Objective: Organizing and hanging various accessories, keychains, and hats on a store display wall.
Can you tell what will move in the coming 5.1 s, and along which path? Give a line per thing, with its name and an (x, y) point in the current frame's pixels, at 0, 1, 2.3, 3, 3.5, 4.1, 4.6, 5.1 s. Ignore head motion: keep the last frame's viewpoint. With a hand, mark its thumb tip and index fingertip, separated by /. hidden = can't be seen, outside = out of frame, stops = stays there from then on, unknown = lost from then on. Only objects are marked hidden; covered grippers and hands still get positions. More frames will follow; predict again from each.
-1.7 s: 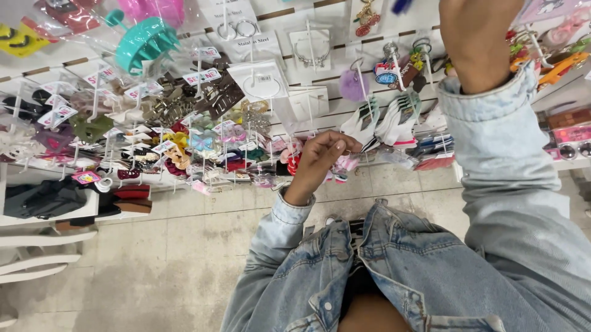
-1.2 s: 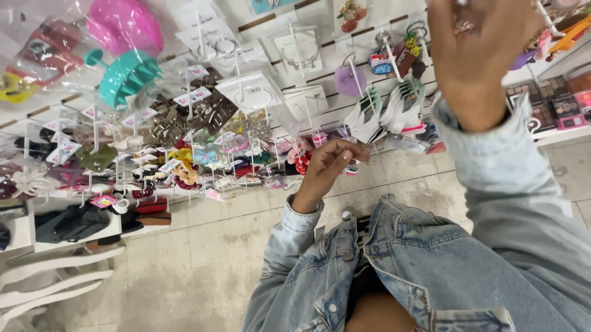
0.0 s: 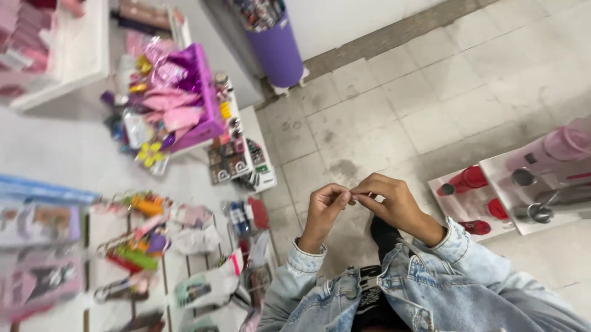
left hand: (352, 193)/(352, 195) outside outside outside outside outside outside outside
right hand: (355, 197)/(350, 194) outside outside outside outside outside outside outside

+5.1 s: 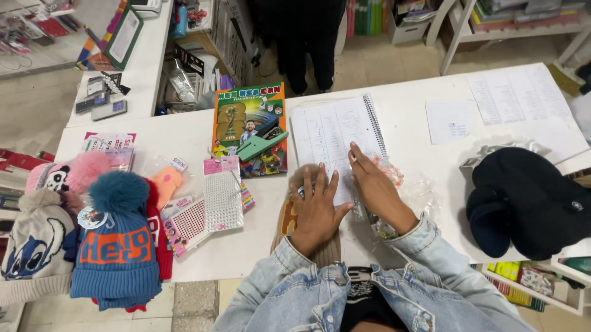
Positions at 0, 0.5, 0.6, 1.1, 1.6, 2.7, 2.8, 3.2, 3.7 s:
white peg hook with clear accessory packets: (386, 184) (372, 181) (367, 204) outside outside outside outside outside outside
left hand: (353, 204)/(336, 172) (349, 238)/(320, 202) (335, 263)/(306, 225) outside outside outside outside outside outside
right hand: (353, 175)/(349, 153) (387, 215)/(383, 187) (383, 251)/(371, 222) outside outside outside outside outside outside

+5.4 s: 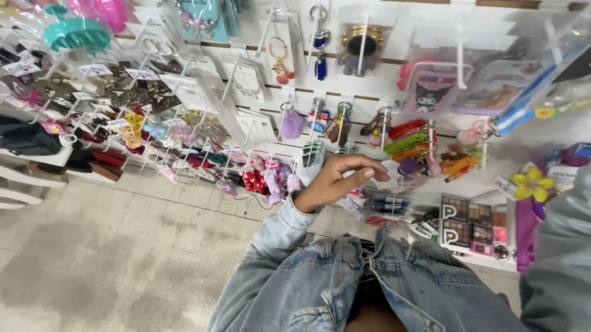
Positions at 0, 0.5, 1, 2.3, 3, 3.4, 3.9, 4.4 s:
white peg hook with clear accessory packets: hidden hidden (438, 182) (270, 142) (277, 131) (277, 123) stops
peg hook with brown strap keychains: (340, 124) (340, 124) (340, 124) (340, 124) (340, 124) (340, 124) (326, 129) (327, 121)
left hand: (374, 171)/(387, 171) (299, 145)/(308, 144) (302, 170)/(306, 163) (262, 123)/(263, 113) (266, 129)/(266, 115) (254, 141)/(251, 128) (274, 174)/(276, 169) (275, 176)/(276, 170)

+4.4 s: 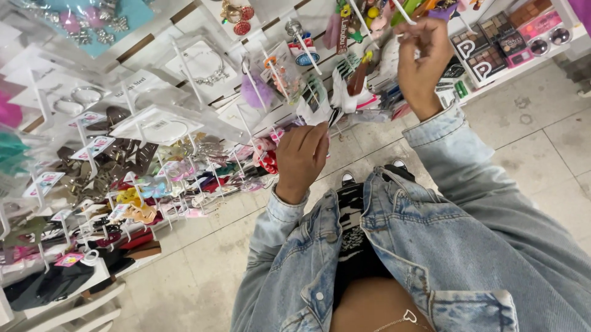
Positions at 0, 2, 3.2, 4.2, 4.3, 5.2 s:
white peg hook with clear accessory packets: (279, 77) (279, 77) (279, 77) (275, 53) (277, 54) (285, 67)
peg hook with blue cookie keychains: (304, 52) (304, 52) (304, 52) (317, 35) (313, 39) (333, 9)
left hand: (326, 132)/(324, 124) (348, 120)/(348, 98) (379, 33)/(388, 11) (291, 76)/(279, 57) (296, 70)/(282, 53) (273, 85)/(260, 70)

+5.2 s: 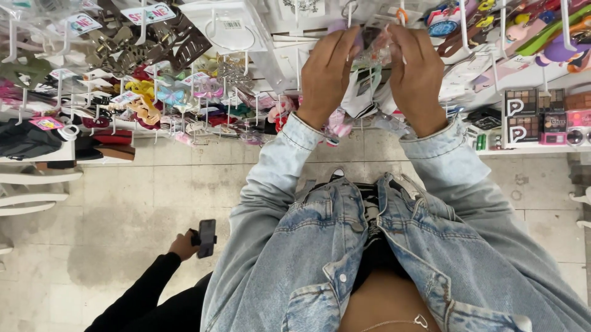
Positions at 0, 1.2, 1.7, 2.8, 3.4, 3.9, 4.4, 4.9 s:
white peg hook with clear accessory packets: (381, 37) (413, 24) (413, 24) (413, 24) (413, 24) (413, 24) hidden hidden
left hand: (355, 50)/(355, 27) (423, 140)/(435, 121) (460, 171)/(466, 125) (452, 157)/(456, 116) (490, 195)/(501, 142) (475, 187)/(491, 154) outside outside
right hand: (393, 48)/(390, 26) (420, 146)/(429, 122) (462, 171)/(488, 141) (446, 190)/(471, 157) (478, 191)/(514, 155) (524, 204)/(586, 193) outside outside

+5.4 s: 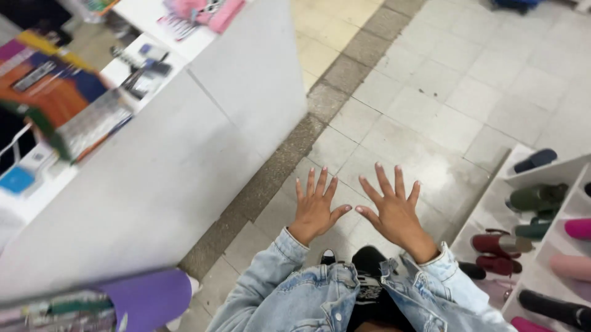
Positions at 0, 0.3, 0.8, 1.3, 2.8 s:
left hand: (351, 208)/(334, 183) (402, 119)/(392, 102) outside outside outside
right hand: (357, 210)/(360, 183) (404, 122)/(409, 108) outside outside outside

